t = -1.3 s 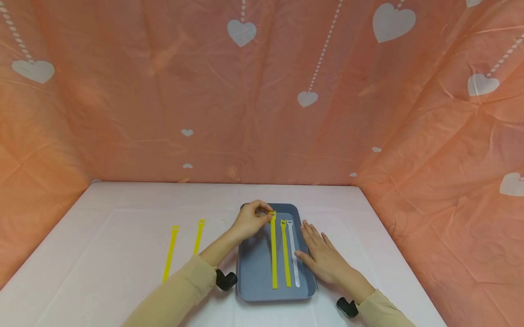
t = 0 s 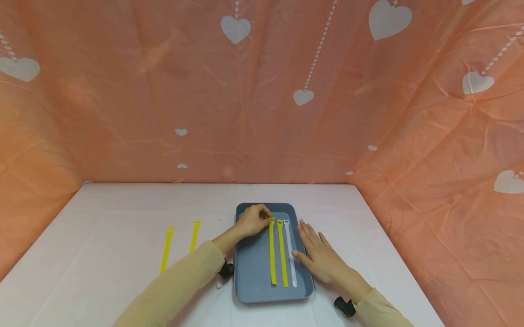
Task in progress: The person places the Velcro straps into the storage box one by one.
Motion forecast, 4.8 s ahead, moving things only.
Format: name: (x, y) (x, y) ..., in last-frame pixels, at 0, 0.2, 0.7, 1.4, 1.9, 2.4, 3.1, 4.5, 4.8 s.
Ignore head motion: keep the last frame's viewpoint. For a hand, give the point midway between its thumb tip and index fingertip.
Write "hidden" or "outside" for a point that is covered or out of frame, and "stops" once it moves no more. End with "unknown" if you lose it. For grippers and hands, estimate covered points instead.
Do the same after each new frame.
left hand: (268, 220) (268, 220) (268, 222) (268, 221) (268, 217) (255, 205) (205, 204) (166, 230) (166, 232)

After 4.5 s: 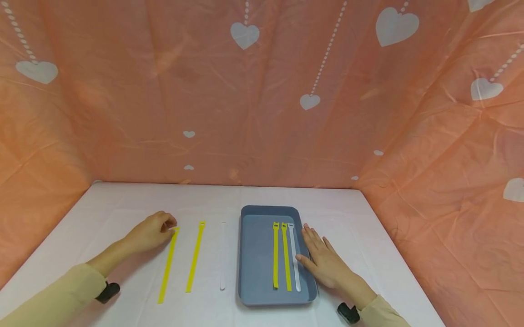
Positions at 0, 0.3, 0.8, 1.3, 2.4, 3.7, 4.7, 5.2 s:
yellow Velcro strap: (169, 264) (169, 265) (169, 264) (168, 265) (167, 263) (171, 259) (209, 244) (231, 247)
left hand: (172, 230) (172, 233) (172, 232) (173, 232) (170, 227) (172, 218) (205, 206) (227, 209)

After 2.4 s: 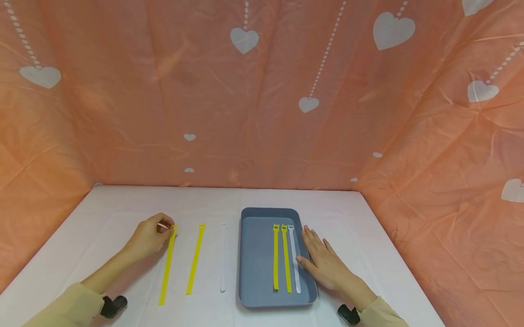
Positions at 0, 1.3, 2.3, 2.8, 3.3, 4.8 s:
yellow Velcro strap: (168, 265) (172, 260) (210, 245) (231, 248) (251, 252) (268, 252)
left hand: (171, 230) (173, 220) (206, 208) (228, 211) (247, 215) (262, 217)

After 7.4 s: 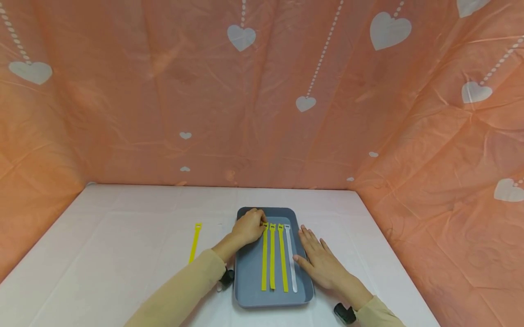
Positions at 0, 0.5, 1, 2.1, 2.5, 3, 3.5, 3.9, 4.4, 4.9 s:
left hand: (263, 226) (263, 225) (265, 221) (232, 209) (210, 212) (197, 222) (196, 229) stops

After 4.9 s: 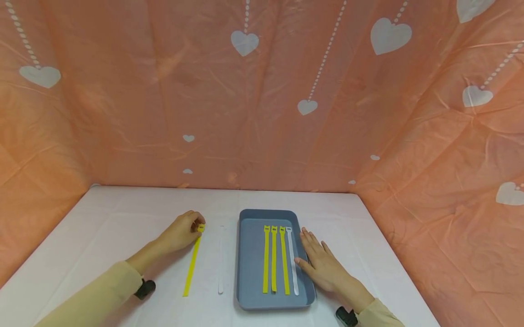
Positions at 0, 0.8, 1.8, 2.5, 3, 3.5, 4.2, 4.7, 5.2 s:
yellow Velcro strap: (193, 260) (193, 259) (195, 259) (198, 246) (210, 236) (230, 232) (255, 246) (256, 253) (255, 255)
left hand: (199, 230) (198, 226) (194, 222) (197, 214) (207, 204) (226, 201) (255, 214) (256, 219) (257, 221)

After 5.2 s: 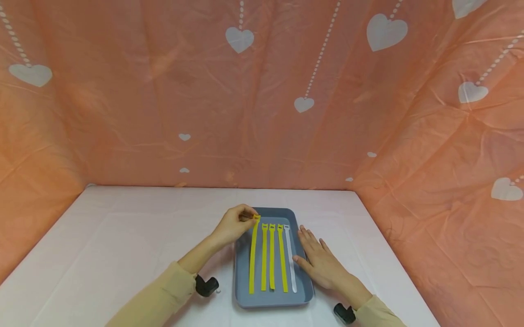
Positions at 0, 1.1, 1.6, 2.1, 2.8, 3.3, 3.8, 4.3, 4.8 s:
left hand: (254, 219) (254, 224) (256, 224) (256, 225) (256, 225) (256, 223) (255, 216) (242, 206) (224, 206)

